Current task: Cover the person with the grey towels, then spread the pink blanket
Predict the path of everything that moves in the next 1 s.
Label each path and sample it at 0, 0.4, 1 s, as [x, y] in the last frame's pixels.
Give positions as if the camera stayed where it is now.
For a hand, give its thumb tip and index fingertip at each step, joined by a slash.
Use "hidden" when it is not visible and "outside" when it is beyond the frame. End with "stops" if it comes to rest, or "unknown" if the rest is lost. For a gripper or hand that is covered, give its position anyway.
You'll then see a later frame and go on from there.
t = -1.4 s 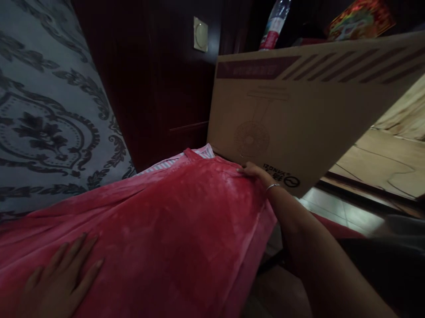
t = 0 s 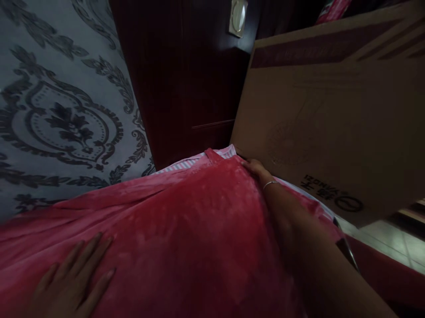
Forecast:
pink blanket: [159, 249] [161, 255] [154, 258]
right hand: [241, 163]/[244, 165] [281, 184]/[288, 189] [298, 194]/[297, 194]

